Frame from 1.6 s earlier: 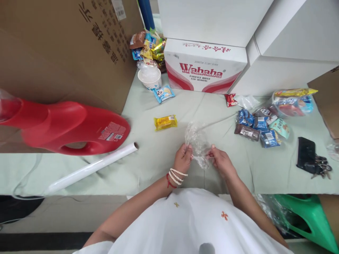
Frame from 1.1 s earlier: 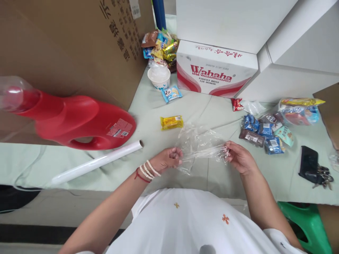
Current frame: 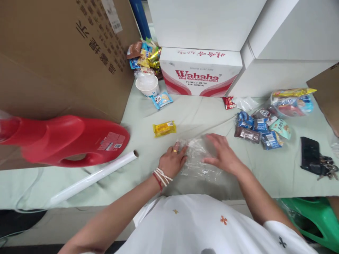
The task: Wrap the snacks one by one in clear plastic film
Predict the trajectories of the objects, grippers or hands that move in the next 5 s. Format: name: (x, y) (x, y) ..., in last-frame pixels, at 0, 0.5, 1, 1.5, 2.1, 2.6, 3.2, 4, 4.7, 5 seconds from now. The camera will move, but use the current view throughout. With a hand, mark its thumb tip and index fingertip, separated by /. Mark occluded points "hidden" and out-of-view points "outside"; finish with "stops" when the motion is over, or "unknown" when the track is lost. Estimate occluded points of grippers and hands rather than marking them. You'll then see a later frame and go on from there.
clear plastic film sheet: (200, 158) (204, 157) (205, 156) (191, 155) (191, 155) (191, 155) (191, 155) (191, 155) (188, 149) (188, 146)
yellow snack packet: (164, 128) (164, 128) (164, 128) (163, 123) (192, 151) stops
small red snack packet: (229, 102) (229, 102) (229, 102) (229, 102) (229, 102) (217, 116) (197, 140) (191, 150) stops
left hand: (185, 156)/(187, 146) (179, 160)/(177, 147) (190, 165)/(185, 147) (192, 172)/(182, 148) (184, 167)/(174, 144) (182, 169)/(174, 145) (174, 158)/(171, 143) (164, 169)/(174, 159) (170, 168)/(174, 169) (165, 154)/(168, 159)
right hand: (206, 156)/(207, 139) (221, 132)/(221, 138) (223, 128)/(224, 129) (168, 128)/(163, 120) (189, 144)/(186, 135) (217, 99)/(222, 94) (206, 145)/(198, 139) (203, 166)/(196, 155) (214, 156)/(206, 157) (201, 144)/(197, 140)

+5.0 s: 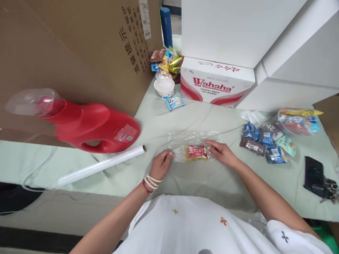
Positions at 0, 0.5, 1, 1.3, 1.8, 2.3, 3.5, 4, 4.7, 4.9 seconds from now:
clear plastic film sheet: (195, 148) (196, 148) (196, 148) (197, 149) (197, 156) (200, 155) (198, 153) (196, 156) (212, 150) (272, 130)
yellow snack packet: (196, 155) (198, 157) (198, 157) (199, 158) (198, 161) hidden hidden hidden (210, 151) (272, 130)
small red snack packet: (197, 152) (197, 153) (197, 154) (198, 155) (198, 159) (196, 156) (193, 154) (195, 156) (217, 148) hidden
left hand: (171, 152)/(173, 158) (187, 162)/(193, 155) (195, 148)/(197, 151) (197, 148)/(197, 142) (197, 148)/(198, 140) (194, 160)/(195, 156) (190, 155)/(196, 154) (193, 158)/(189, 157) (196, 149)/(194, 158) (181, 155)/(179, 162)
right hand: (208, 148)/(203, 144) (203, 148)/(202, 154) (206, 150)/(207, 156) (200, 137)/(197, 129) (198, 151)/(196, 155) (200, 161)/(194, 155) (204, 164)/(194, 160) (207, 151)/(203, 152) (223, 155)/(221, 145) (279, 131)/(278, 124)

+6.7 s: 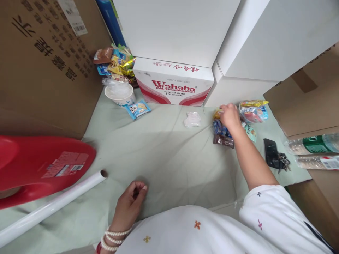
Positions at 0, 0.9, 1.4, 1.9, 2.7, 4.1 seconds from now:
light blue biscuit packet: (138, 109) (142, 108) (161, 135) stops
white paper bowl: (119, 93) (119, 93) (120, 95) (173, 131) (187, 153) (195, 136)
crumpled whitish plastic wad: (118, 87) (118, 87) (120, 90) (171, 129) (188, 158) (193, 107)
left hand: (148, 186)/(145, 190) (145, 117)/(145, 107) (127, 105)/(119, 89) (162, 145)/(168, 142) (174, 162)/(180, 152) (148, 168)/(152, 165)
right hand: (220, 113)/(219, 110) (216, 160)/(214, 156) (219, 160)/(216, 156) (212, 148)/(207, 143) (186, 156)/(183, 154) (256, 119)/(251, 115)

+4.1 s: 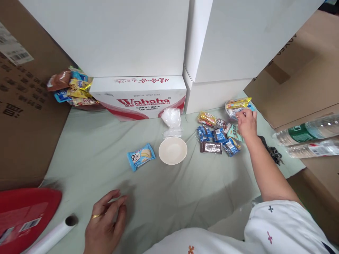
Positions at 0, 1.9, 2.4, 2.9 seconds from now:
clear container of snacks: (239, 109) hidden hidden (250, 108)
translucent pink plate: (87, 105) (85, 125) (121, 162) (124, 165)
pile of assorted snack packets: (73, 87) (75, 113) (117, 149) (122, 149)
left hand: (123, 203)/(128, 198) (99, 132)/(105, 130) (135, 183)/(142, 171) (98, 178)/(104, 179)

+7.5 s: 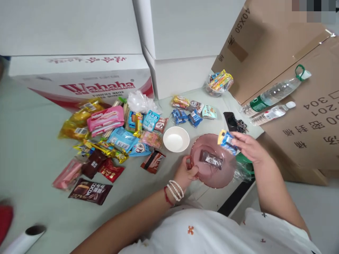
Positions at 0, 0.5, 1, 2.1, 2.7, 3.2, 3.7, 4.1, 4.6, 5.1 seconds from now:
translucent pink plate: (213, 161) (213, 154) (209, 155) stops
dark brown snack bar: (211, 159) (212, 147) (214, 149) hidden hidden hidden hidden hidden hidden hidden
blue and yellow snack packet: (228, 142) (204, 161) (206, 163) stops
mint green snack packet: (210, 112) (210, 112) (208, 112) (200, 148) stops
dark blue snack packet: (195, 118) (195, 118) (195, 118) (195, 118) (192, 120) (208, 138) (189, 144) stops
dark blue snack packet: (180, 116) (180, 116) (180, 116) (180, 116) (180, 116) (180, 116) (180, 116) (173, 117) (190, 112) (217, 162)
left hand: (201, 165)/(194, 158) (202, 159)/(197, 157) (166, 181)/(164, 186) (127, 205)/(130, 205) (119, 214)/(123, 211) (123, 207)/(127, 206) (122, 210)/(126, 208) (114, 218)/(121, 215) (113, 216)/(121, 214) (119, 209)/(124, 207)
right hand: (230, 139)/(226, 133) (207, 160)/(200, 153) (210, 107)/(214, 111) (205, 142)/(205, 139) (191, 117)/(197, 117) (219, 136)/(218, 135) (204, 114)/(206, 121) (168, 115)/(174, 114) (189, 116)/(189, 109) (214, 161)/(210, 155)

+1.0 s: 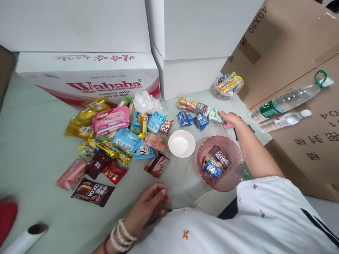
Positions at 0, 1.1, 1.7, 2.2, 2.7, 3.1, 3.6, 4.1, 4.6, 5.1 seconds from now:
mint green snack packet: (215, 115) (206, 154) (206, 158) stops
dark blue snack packet: (201, 121) (201, 121) (198, 124) (218, 147) (199, 156) stops
dark blue snack packet: (185, 119) (185, 119) (185, 119) (185, 119) (185, 119) (179, 118) (198, 117) (222, 169) stops
left hand: (169, 189)/(167, 192) (129, 211)/(132, 209) (121, 221)/(124, 215) (124, 214)/(128, 210) (123, 217)/(127, 213) (115, 225)/(122, 220) (114, 223)/(122, 218) (120, 216)/(125, 212) (121, 218)/(126, 214) (118, 217)/(125, 214)
right hand: (217, 110)/(220, 115) (211, 147)/(211, 144) (197, 120)/(203, 120) (226, 143)/(225, 141) (211, 118)/(213, 125) (173, 117)/(179, 116) (197, 121)/(197, 113) (219, 168)/(216, 161) (222, 118)/(220, 117) (195, 106)/(199, 110)

